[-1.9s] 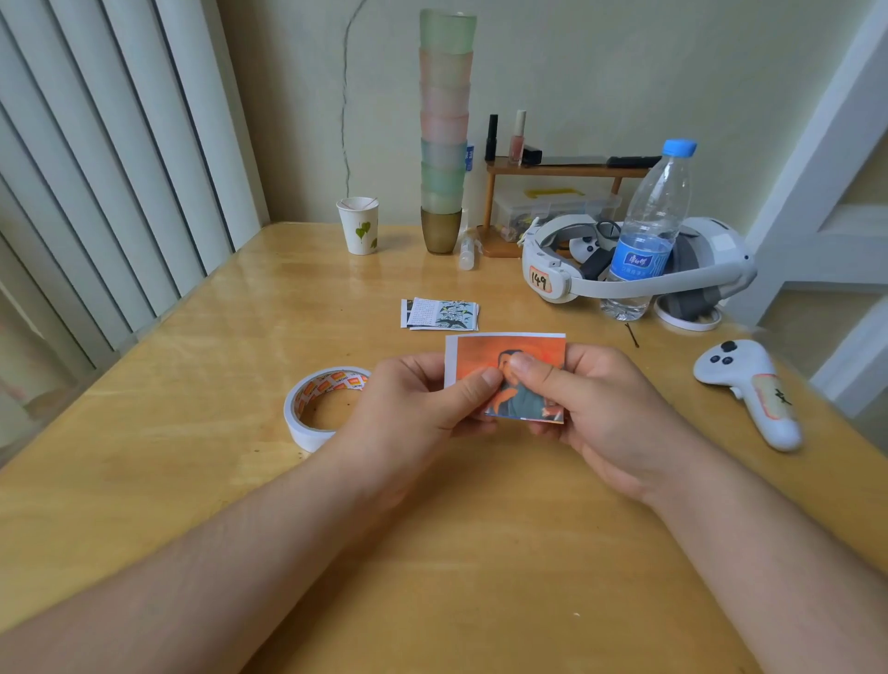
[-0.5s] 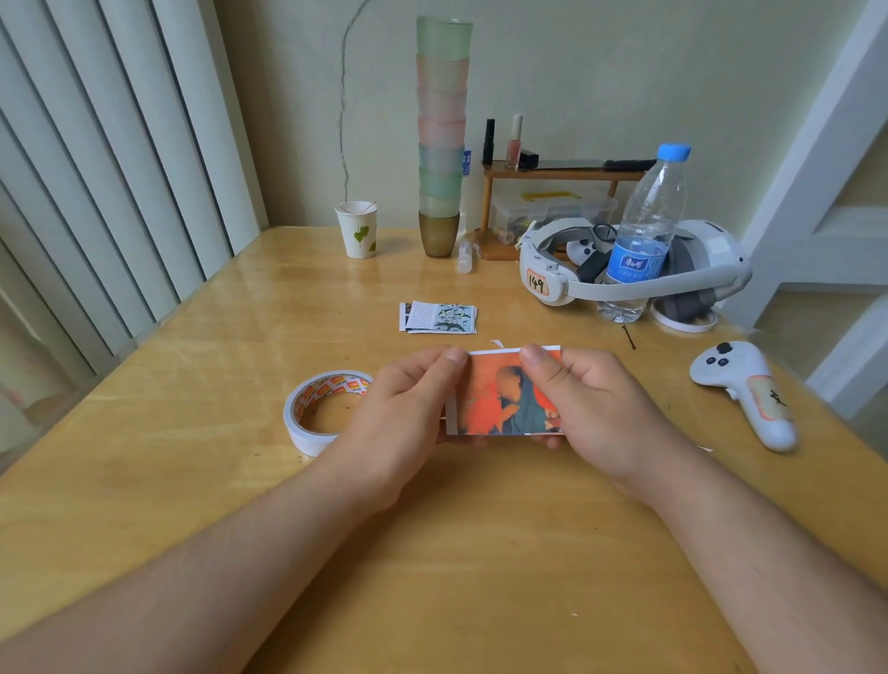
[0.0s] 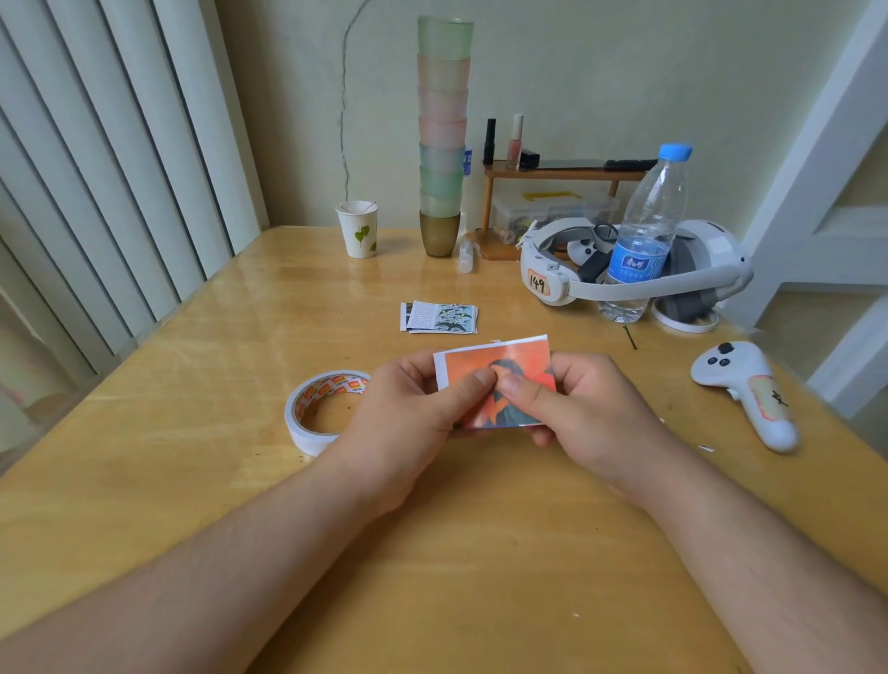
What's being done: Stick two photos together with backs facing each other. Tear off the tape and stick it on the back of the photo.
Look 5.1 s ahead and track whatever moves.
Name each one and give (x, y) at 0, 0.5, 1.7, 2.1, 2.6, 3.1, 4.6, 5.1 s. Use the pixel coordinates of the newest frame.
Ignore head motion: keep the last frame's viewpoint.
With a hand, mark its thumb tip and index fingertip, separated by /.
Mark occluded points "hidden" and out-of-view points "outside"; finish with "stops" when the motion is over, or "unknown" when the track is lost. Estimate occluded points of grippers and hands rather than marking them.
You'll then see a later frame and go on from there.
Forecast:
orange portrait photo: (495, 384) (503, 354) (436, 316) stops
roll of double-sided tape: (333, 413) (333, 413) (333, 413) (333, 413) (335, 412) (389, 380) (381, 393) (387, 391)
left hand: (491, 373)/(498, 370) (479, 369)/(480, 360) (417, 311)/(394, 299) (416, 316)/(393, 302) (390, 389)/(374, 379) (404, 405)/(403, 330) (419, 386)/(411, 392) (413, 382)/(410, 392)
right hand: (502, 372)/(492, 396) (531, 357)/(531, 379) (461, 316)/(461, 324) (461, 311)/(463, 319) (441, 361)/(422, 338) (435, 381)/(418, 351) (427, 387)/(419, 348) (433, 371)/(433, 381)

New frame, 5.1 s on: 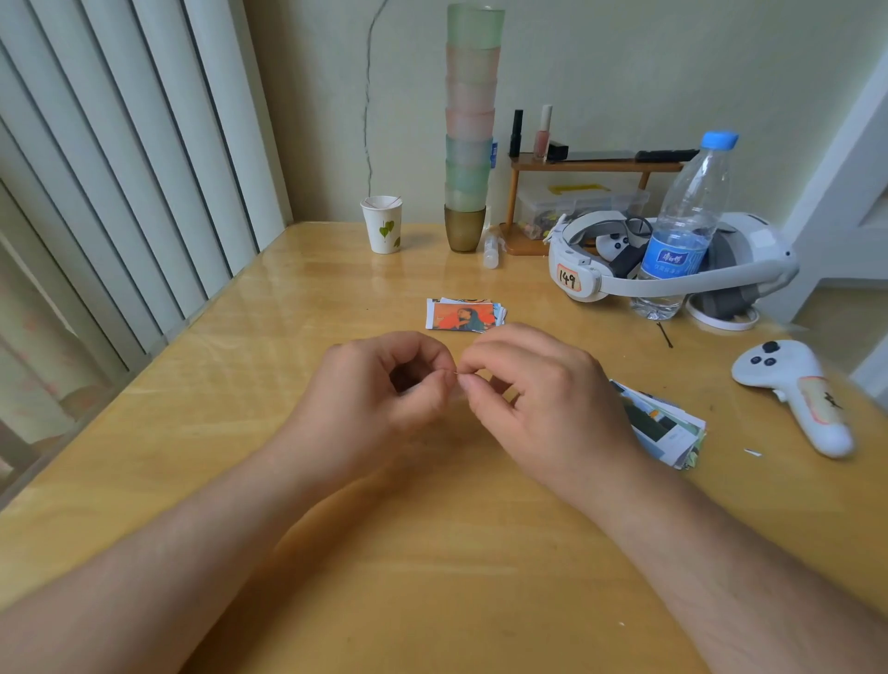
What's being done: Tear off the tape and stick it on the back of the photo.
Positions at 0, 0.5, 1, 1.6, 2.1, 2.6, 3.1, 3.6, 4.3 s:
roll of double-sided tape: (423, 389) (436, 397) (376, 400) (357, 402) stops
small piece of white-backed tape: hidden (458, 364) (486, 346) (471, 334) (460, 333) (463, 332) (468, 338) (492, 326) (500, 328)
left hand: (448, 380)/(445, 390) (453, 350)/(447, 367) (404, 409)/(429, 346) (459, 353)/(496, 338) (454, 337)/(473, 336) (456, 338)/(472, 339) (476, 367)/(491, 346) (481, 418)/(510, 318) (474, 393)/(497, 310)
right hand: (470, 369)/(469, 378) (479, 354)/(473, 367) (490, 348)/(496, 339) (479, 342)/(473, 328) (471, 343)/(462, 323) (471, 333)/(459, 323) (485, 335)/(479, 339) (500, 337)/(495, 334) (497, 338)/(491, 343)

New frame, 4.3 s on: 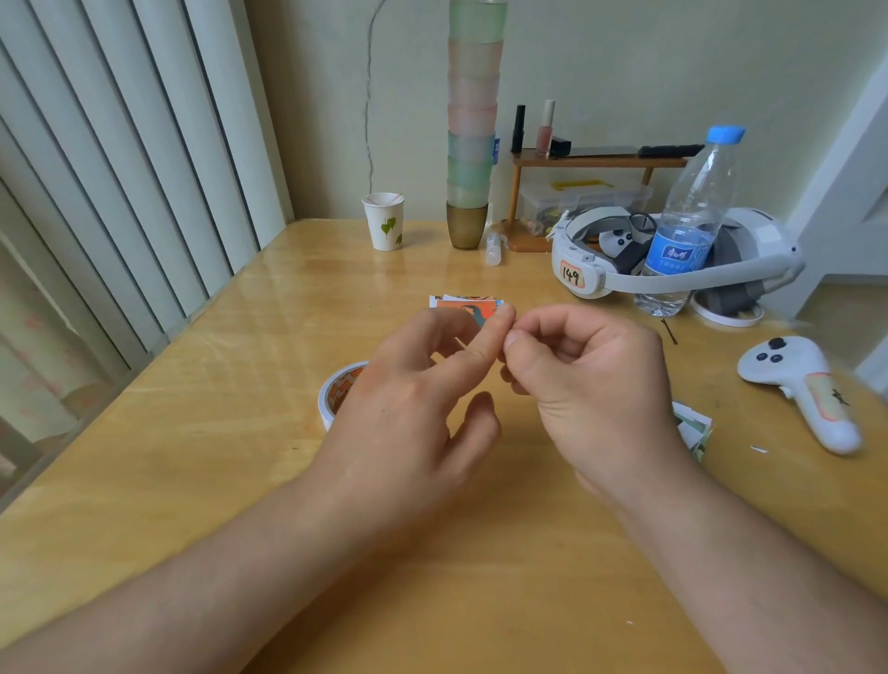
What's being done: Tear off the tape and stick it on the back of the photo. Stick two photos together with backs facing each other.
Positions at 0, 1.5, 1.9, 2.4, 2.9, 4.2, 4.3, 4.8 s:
small piece of white-backed tape: (506, 325) (507, 326) (516, 344) (543, 352) (542, 380) (542, 380) (542, 380) hidden
sky and trees collage photo: (684, 432) (684, 432) hidden hidden hidden (626, 376) (597, 350) (518, 363)
left hand: (479, 391)/(503, 306) (477, 423)/(525, 335) (463, 402)/(513, 354) (469, 400)/(515, 365) (475, 409)/(520, 374) (487, 420)/(535, 381) (480, 413)/(527, 372) (474, 360)/(500, 334)
right hand: (503, 335)/(497, 340) (507, 330)/(508, 340) (522, 348)/(528, 354) (553, 359)/(557, 371) (569, 355)/(538, 368) (626, 331)/(638, 331) (613, 308)/(628, 310) (530, 347)/(535, 341)

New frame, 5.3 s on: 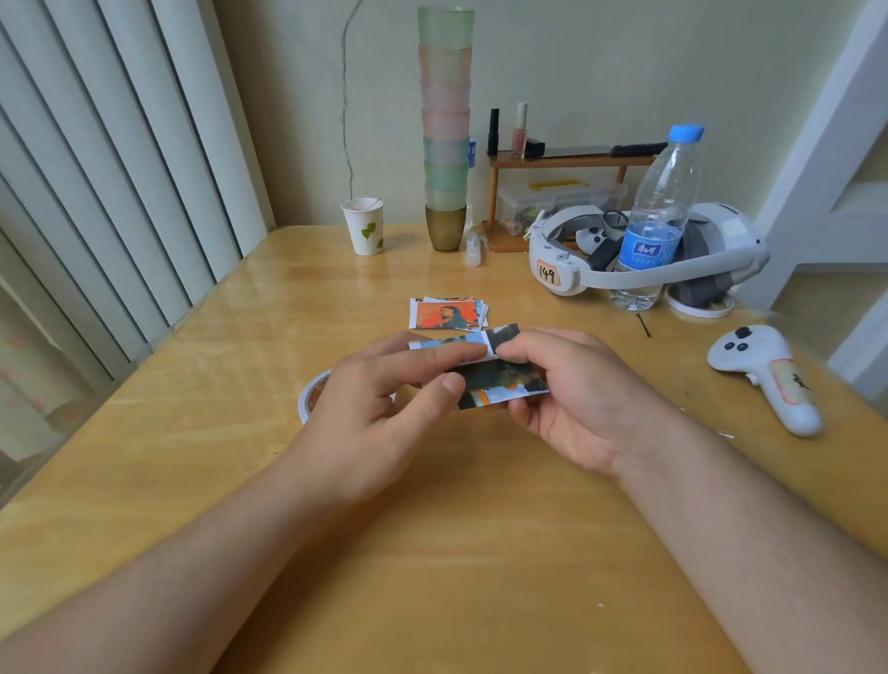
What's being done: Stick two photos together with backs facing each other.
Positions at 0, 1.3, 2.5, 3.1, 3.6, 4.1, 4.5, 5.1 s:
sky and trees collage photo: (481, 370) (471, 374) (482, 357) (491, 346) (485, 353) (489, 343) (491, 354) (502, 355)
left hand: (451, 372)/(477, 347) (449, 394)/(469, 351) (448, 384)/(464, 322) (441, 361)/(436, 276) (447, 372)/(464, 312) (464, 370)/(476, 311) (457, 381)/(503, 329) (500, 424)/(498, 326)
right hand: (494, 351)/(475, 351) (477, 376)/(463, 344) (486, 362)/(468, 331) (491, 354)/(488, 332) (486, 356)/(469, 323) (499, 337)/(475, 320) (492, 347)/(472, 324) (493, 345)/(501, 307)

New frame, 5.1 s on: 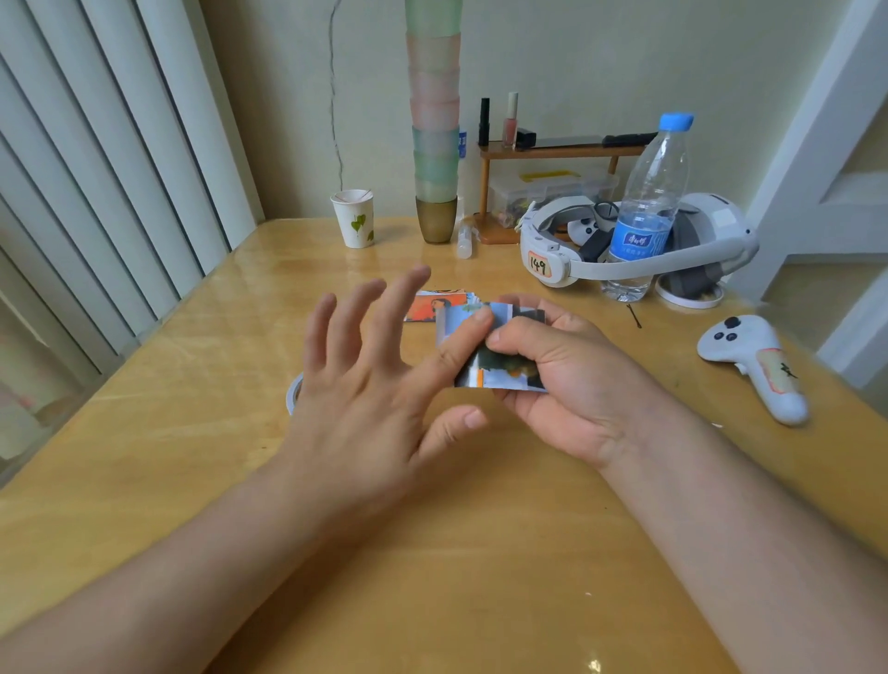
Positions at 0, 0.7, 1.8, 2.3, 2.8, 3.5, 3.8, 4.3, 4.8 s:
sky and trees collage photo: (490, 346) (496, 325) (472, 360) (479, 387) (480, 382) (486, 369) (462, 335) (452, 323) (461, 317)
pale green photo with orange figure: hidden hidden hidden (604, 401) (607, 402) (623, 379) (585, 296) (478, 362) (471, 356)
left hand: (488, 416)/(486, 317) (401, 321)/(431, 309) (438, 357)/(440, 371) (461, 372)/(459, 382) (451, 366)/(465, 375) (439, 350)/(472, 358) (421, 342)/(442, 330) (417, 340)/(436, 326) (422, 343)/(452, 338)
right hand: (481, 336)/(489, 298) (495, 320)/(506, 285) (498, 361)/(494, 324) (579, 336)/(569, 349) (571, 403)/(585, 368) (615, 351)/(625, 339) (617, 320)/(596, 275) (505, 320)/(504, 340) (504, 316)/(505, 334)

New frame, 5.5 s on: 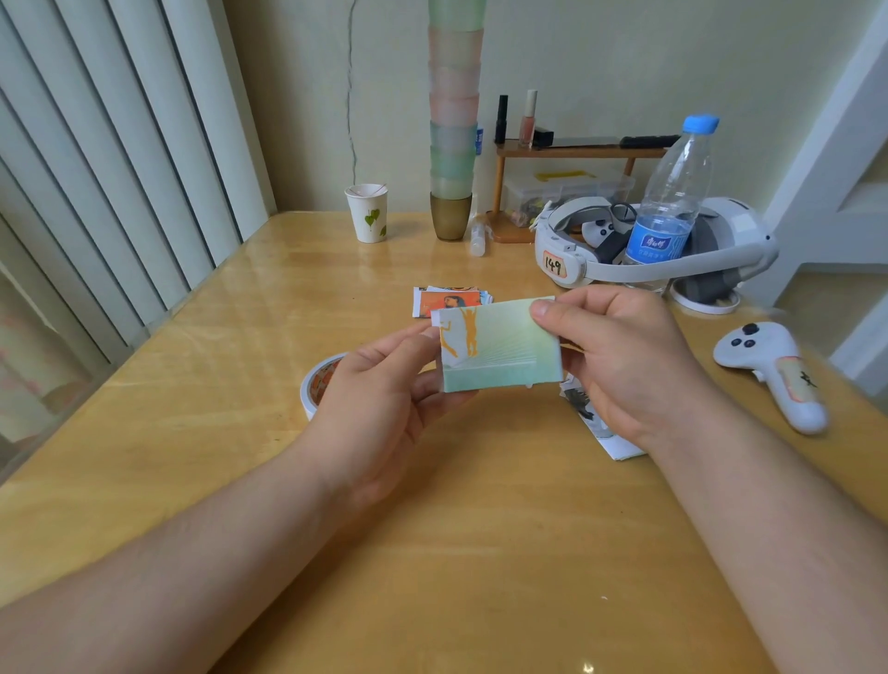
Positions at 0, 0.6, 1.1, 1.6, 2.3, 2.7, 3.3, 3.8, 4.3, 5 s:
pale green photo with orange figure: (501, 345) (499, 343) (498, 344) (497, 344) (483, 338) (486, 336) (486, 336) (473, 351) (467, 349) (474, 356)
left hand: (438, 335)/(476, 329) (438, 333)/(475, 335) (437, 335)/(471, 340) (444, 332)/(477, 347) (432, 331)/(465, 327) (434, 329)/(465, 327) (430, 328)/(464, 325) (471, 348)/(455, 310) (464, 344)/(467, 324) (457, 343)/(478, 337)
right hand: (531, 310)/(537, 325) (531, 307)/(534, 324) (530, 308)/(534, 324) (528, 305)/(532, 323) (519, 312)/(534, 313) (523, 311)/(538, 309) (525, 313)/(564, 299) (505, 319)/(538, 277) (467, 347)/(462, 339) (474, 347)/(462, 339)

